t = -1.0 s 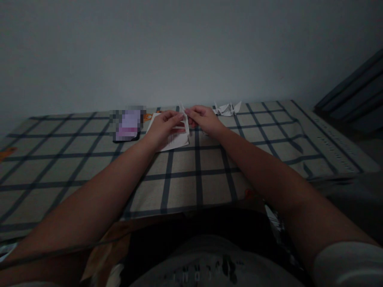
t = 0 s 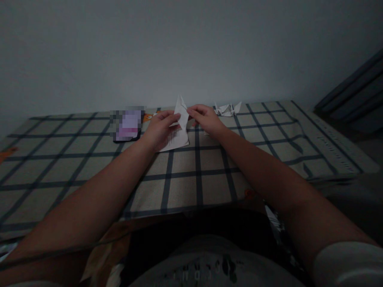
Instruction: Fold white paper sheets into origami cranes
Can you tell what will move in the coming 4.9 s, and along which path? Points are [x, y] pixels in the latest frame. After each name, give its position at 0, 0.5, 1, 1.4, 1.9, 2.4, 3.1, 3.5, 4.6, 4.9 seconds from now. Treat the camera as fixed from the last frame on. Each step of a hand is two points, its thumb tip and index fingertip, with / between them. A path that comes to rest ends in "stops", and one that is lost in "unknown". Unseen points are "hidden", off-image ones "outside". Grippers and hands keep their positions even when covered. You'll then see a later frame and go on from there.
partly folded white paper crane: [183, 114] [183, 114] [183, 114] [183, 114] [183, 114] [182, 115] [183, 115] [183, 118] [182, 123] [182, 123]
right hand: [183, 108]/[185, 114] [183, 109]/[185, 113] [183, 109]/[185, 113] [183, 109]/[185, 113] [183, 110]/[184, 112] [182, 111]/[184, 112] [185, 114]/[186, 114] [184, 114]/[188, 115] [181, 118]/[187, 121] [181, 119]/[187, 120]

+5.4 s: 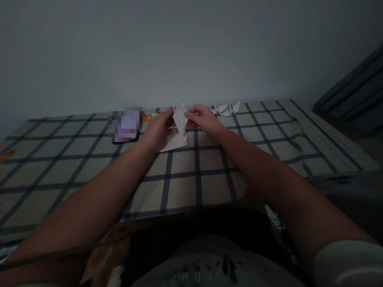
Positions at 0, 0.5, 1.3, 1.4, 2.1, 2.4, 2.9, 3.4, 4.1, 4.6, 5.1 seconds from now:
partly folded white paper crane: [180, 116] [182, 118] [183, 117] [183, 117] [181, 117] [180, 117] [178, 115] [178, 119] [184, 112] [184, 113] [186, 110]
left hand: [176, 107]/[178, 115] [182, 111]/[180, 115] [182, 113]/[180, 115] [181, 112]/[179, 116] [183, 114]/[180, 115] [184, 117]/[181, 116] [182, 116]/[179, 120] [181, 120]/[178, 120] [180, 121]/[183, 119] [181, 124]/[185, 117] [180, 120]/[177, 104]
right hand: [181, 114]/[187, 117] [181, 114]/[186, 112] [179, 118]/[182, 112] [181, 115]/[182, 111] [180, 116]/[183, 111] [180, 112]/[185, 117] [179, 114]/[188, 117] [182, 124]/[183, 117] [188, 119]/[187, 118] [187, 118]/[188, 118] [187, 115]/[188, 115]

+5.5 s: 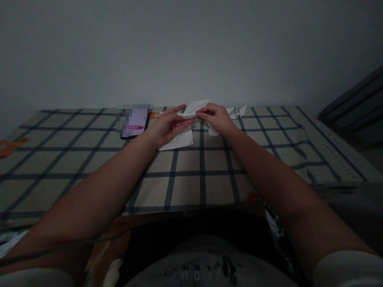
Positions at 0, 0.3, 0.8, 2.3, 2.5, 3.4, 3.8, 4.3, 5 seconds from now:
partly folded white paper crane: [193, 109] [193, 109] [189, 117] [190, 119] [189, 116] [192, 118] [194, 117] stops
left hand: [184, 119]/[185, 106] [185, 120]/[185, 106] [189, 120]/[191, 121] [192, 124]/[193, 124] [190, 122]/[192, 121] [194, 124]/[194, 125] [193, 124]/[196, 127] [194, 125]/[195, 128] [193, 129]/[195, 128]
right hand: [196, 115]/[195, 114] [196, 116]/[196, 115] [192, 123]/[192, 121] [191, 120]/[194, 119] [193, 113]/[196, 108] [190, 115]/[198, 121] [193, 115]/[199, 120] stops

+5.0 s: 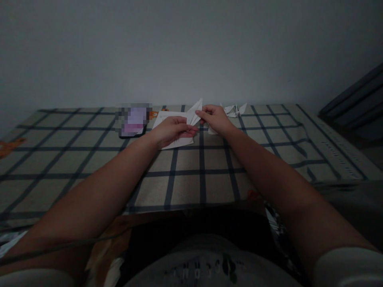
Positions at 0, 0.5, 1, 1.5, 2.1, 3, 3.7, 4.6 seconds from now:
partly folded white paper crane: [194, 114] [192, 118] [190, 118] [188, 116] [187, 116] [182, 116] [185, 117] [188, 118]
left hand: [193, 128]/[195, 127] [193, 122]/[194, 123] [194, 121]/[189, 124] [189, 116]/[186, 118] [190, 117]/[188, 118] [187, 110]/[182, 114] [184, 110]/[182, 117] [189, 119]/[188, 118]
right hand: [192, 111]/[200, 118] [190, 115]/[199, 121] [191, 119]/[196, 122] [189, 115]/[195, 123] [189, 120]/[195, 125] [188, 120]/[194, 128] [188, 122]/[193, 115] [189, 121]/[191, 121]

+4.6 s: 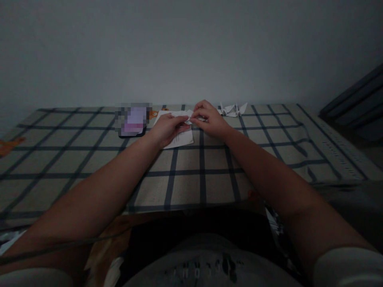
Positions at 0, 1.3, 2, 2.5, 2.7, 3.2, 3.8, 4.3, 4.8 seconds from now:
partly folded white paper crane: [189, 118] [190, 119] [191, 118] [191, 118] [190, 118] [188, 114] [186, 113] [183, 109] [183, 110]
left hand: [189, 119]/[188, 117] [189, 123]/[188, 121] [192, 120]/[182, 100] [191, 121]/[183, 100] [191, 122]/[182, 100] [188, 116]/[176, 93] [191, 115]/[176, 96] [187, 111]/[173, 92] [188, 111]/[177, 98]
right hand: [190, 121]/[191, 120] [191, 116]/[193, 114] [192, 118]/[196, 119] [191, 118]/[198, 120] [191, 119]/[197, 121] [187, 119]/[195, 128] [187, 120]/[195, 126] [187, 120]/[191, 124] [189, 119]/[192, 124]

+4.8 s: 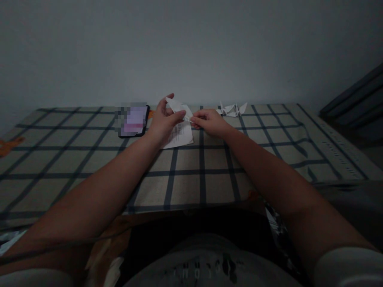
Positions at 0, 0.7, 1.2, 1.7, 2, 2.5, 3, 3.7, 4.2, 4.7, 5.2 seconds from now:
partly folded white paper crane: [183, 110] [180, 108] [181, 110] [187, 116] [188, 119] [189, 121] [189, 121] [191, 116] [189, 112] [187, 114] [185, 121]
left hand: [188, 111]/[177, 98] [188, 112]/[184, 116] [184, 106]/[179, 113] [189, 110]/[185, 121] [191, 112]/[183, 127] [194, 119]/[188, 127] unknown
right hand: [189, 119]/[192, 124] [187, 119]/[191, 123] [189, 120]/[193, 124] [190, 119]/[197, 126] [189, 117]/[197, 126] [190, 116]/[196, 123] [190, 117]/[194, 122] [191, 113]/[198, 116] [187, 116]/[189, 116] [191, 111]/[190, 113] [192, 123]/[186, 121]

